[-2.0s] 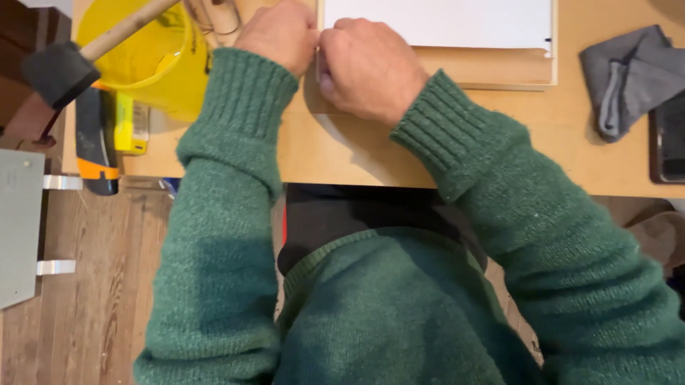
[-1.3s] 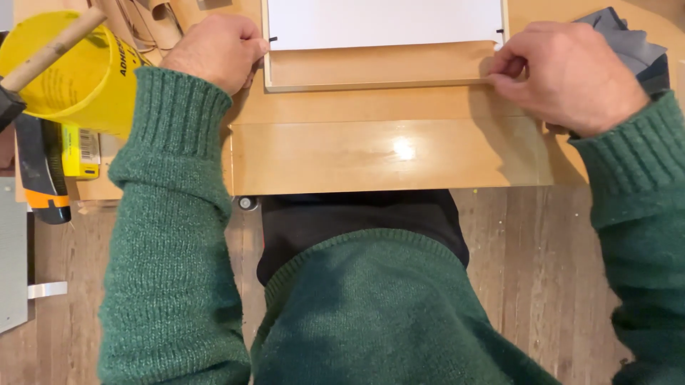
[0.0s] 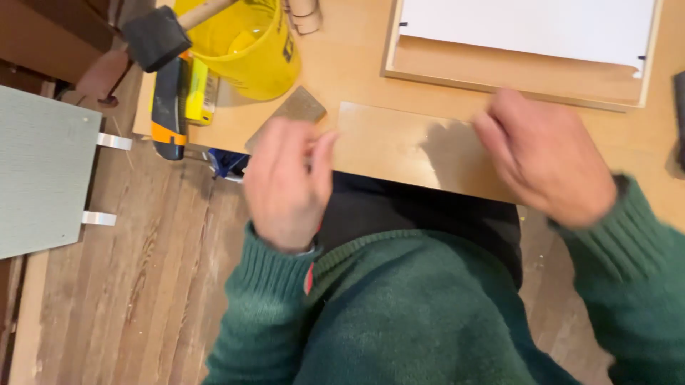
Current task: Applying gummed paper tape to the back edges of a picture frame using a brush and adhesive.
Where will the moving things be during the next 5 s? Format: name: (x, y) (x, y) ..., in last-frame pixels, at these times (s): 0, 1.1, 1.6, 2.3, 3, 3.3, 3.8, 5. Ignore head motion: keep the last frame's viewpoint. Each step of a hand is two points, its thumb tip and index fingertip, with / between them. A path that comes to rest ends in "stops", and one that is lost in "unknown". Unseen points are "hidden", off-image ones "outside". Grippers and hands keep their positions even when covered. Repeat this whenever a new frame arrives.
wooden picture frame with white backing: (522, 37) (514, 36) (520, 31) (544, 21) (540, 43) (557, 30) (531, 43) (535, 54)
small wooden block: (294, 112) (567, 79) (528, 67) (438, 50) (455, 68) (534, 86) (596, 93) hidden
left hand: (341, 139)/(326, 143) (381, 77)/(371, 22) (387, 77)/(390, 18) (390, 68)/(397, 30) (467, 78)/(459, 55) (551, 93)/(540, 74) (608, 100)/(608, 79) (555, 37)/(559, 16)
right hand: (476, 124)/(500, 131) (591, 86)/(607, 57) (549, 80)/(558, 48) (457, 63)/(463, 31) (662, 99)/(684, 73) (624, 138)/(682, 60) (605, 146)/(675, 58) (599, 144)/(668, 56)

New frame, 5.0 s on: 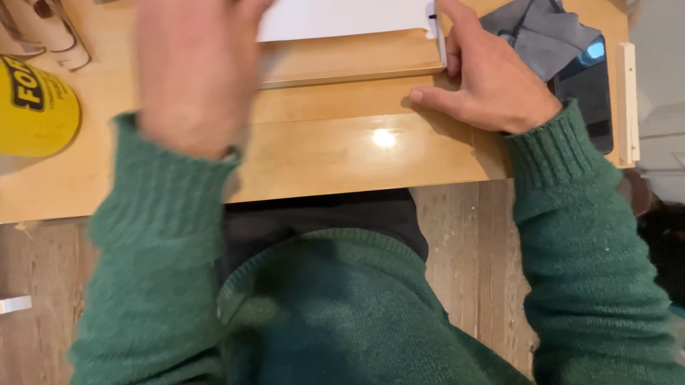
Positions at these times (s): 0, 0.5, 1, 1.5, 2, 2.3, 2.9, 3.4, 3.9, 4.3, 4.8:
wooden picture frame with white backing: (326, 27) (297, 30) (297, 30) (297, 30) (317, 8) (312, 11) (281, 35) (287, 38) stops
small wooden block: hidden (226, 111) (322, 51) (348, 49) (214, 59) (184, 68) (367, 47) hidden hidden hidden hidden
grey cloth: (541, 35) (541, 35) (541, 35) (541, 35) (541, 35) (541, 35) (541, 35) (541, 35) (541, 35) (510, 69) (417, 110)
left hand: (276, 16)/outside (186, 120)/(215, 79) (183, 75)/(135, 25) (124, 68)/(116, 67) (174, 94)/(126, 65) (177, 100)/(129, 61) (170, 103)/(138, 46) (167, 101)/(131, 45) (164, 92)/(133, 48) (142, 94)/(118, 58) (212, 176)/(190, 148)
right hand: (415, 100)/outside (366, 76)/(390, 32) (338, 83)/(332, 36) (359, 77)/(343, 39) (236, 80)/(216, 53) (208, 87)/(186, 61) (372, 70)/(363, 38) (526, 39)/(526, 22) unknown

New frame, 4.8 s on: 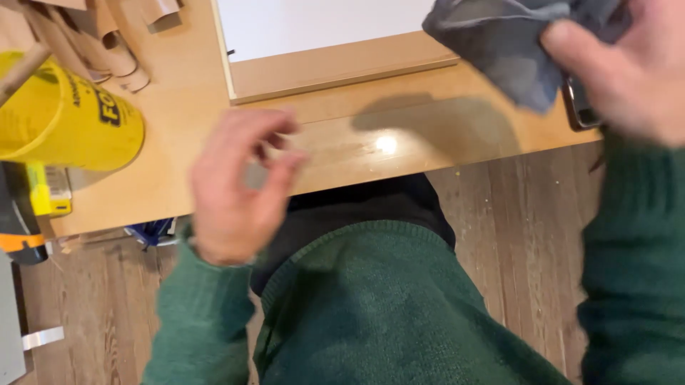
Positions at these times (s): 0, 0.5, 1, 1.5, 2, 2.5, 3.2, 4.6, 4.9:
wooden picture frame with white backing: (332, 30) (332, 30) (332, 30) (332, 30) (332, 30) (332, 30) (332, 30) (330, 3) outside
grey cloth: hidden (402, 190) (382, 194) (369, 217) (363, 203) (366, 172) (350, 64) (138, 52) (182, 66)
left hand: (293, 145)/(282, 116) (374, 201)/(376, 173) (371, 209)/(385, 188) (330, 211)/(344, 180) (360, 215)/(347, 193) (382, 232)/(379, 190) (232, 77)/(237, 76) (224, 25)/(216, 45) (226, 24)/(220, 46)
right hand: (544, 35)/(549, 4) (448, 174)/(432, 165) (438, 165)/(402, 125) (413, 184)/(396, 164) (440, 184)/(398, 195) (393, 202)/(392, 169) (415, 102)/(413, 70) (341, 61)/(308, 41) (302, 71)/(273, 52)

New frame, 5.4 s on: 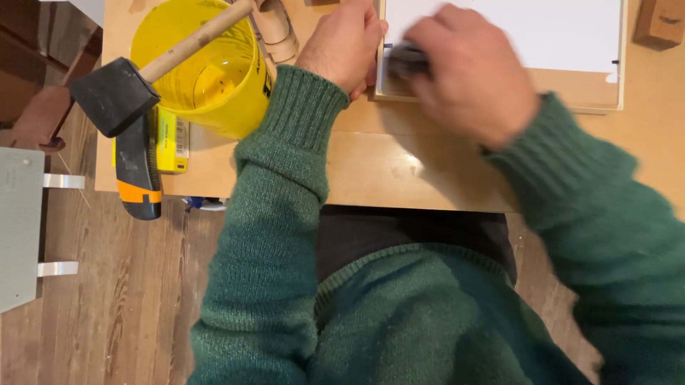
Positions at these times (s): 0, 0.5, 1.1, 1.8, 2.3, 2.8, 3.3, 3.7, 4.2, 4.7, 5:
wooden picture frame with white backing: (519, 27) (497, 33) (511, 40) (522, 42) (522, 37) (513, 22) (513, 24) (504, 37) (510, 40) (518, 43) (528, 40)
grey cloth: (407, 61) (681, 58) outside outside outside (506, 78) outside outside outside outside outside
left hand: (384, 22)/(370, 41) (389, 21)/(376, 36) (391, 24)/(379, 37) (400, 28)/(388, 42) (398, 27)/(386, 40) (389, 22)/(376, 36) (392, 31)/(376, 42) (387, 55)/(366, 54) (384, 48)/(367, 54) (400, 53)/(376, 58) (409, 55)/(382, 59)
right hand: (422, 74)/(426, 51) (560, 75)/(581, 58) (611, 83)/(621, 72) (662, 98)/(673, 82) (647, 124)/(656, 96) (459, 102)/(460, 71) (630, 83)/(675, 43) (666, 114)/outside (677, 101)/(682, 97) outside outside

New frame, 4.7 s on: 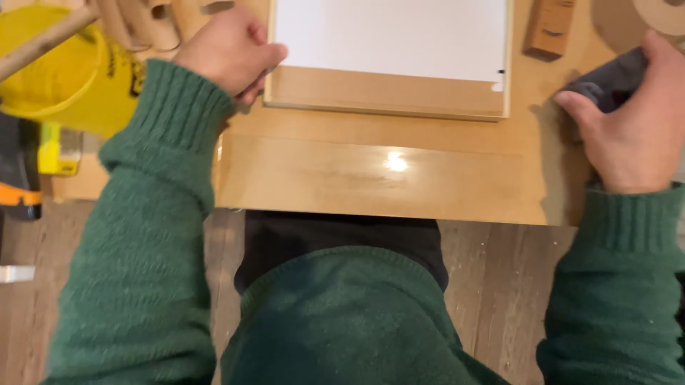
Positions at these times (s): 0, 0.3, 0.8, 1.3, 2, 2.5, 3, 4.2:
wooden picture frame with white backing: (390, 34) (397, 31) (387, 26) (383, 15) (378, 7) (374, 8) (371, 20) (340, 51)
grey cloth: (608, 86) (583, 30) stops
left hand: (283, 48)/(260, 53) (289, 49)/(266, 53) (287, 107)/(260, 60) (248, 41)/(223, 0) (281, 6)/outside outside outside (263, 84)/(244, 44)
right hand: (573, 101)/(647, 53) (553, 79)/(591, 46) outside outside (474, 31)/outside (463, 48)/(487, 7) (468, 67)/(489, 29) (417, 142)/(440, 84)

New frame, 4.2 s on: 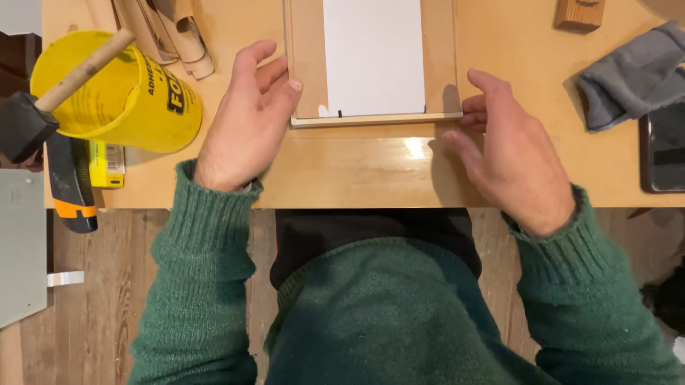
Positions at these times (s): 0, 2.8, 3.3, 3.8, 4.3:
wooden picture frame with white backing: (372, 48) outside stops
left hand: (294, 86)/(272, 46) (232, 141)/(223, 149) (233, 139)/(219, 145) (230, 132)/(218, 143) (228, 129)/(216, 140)

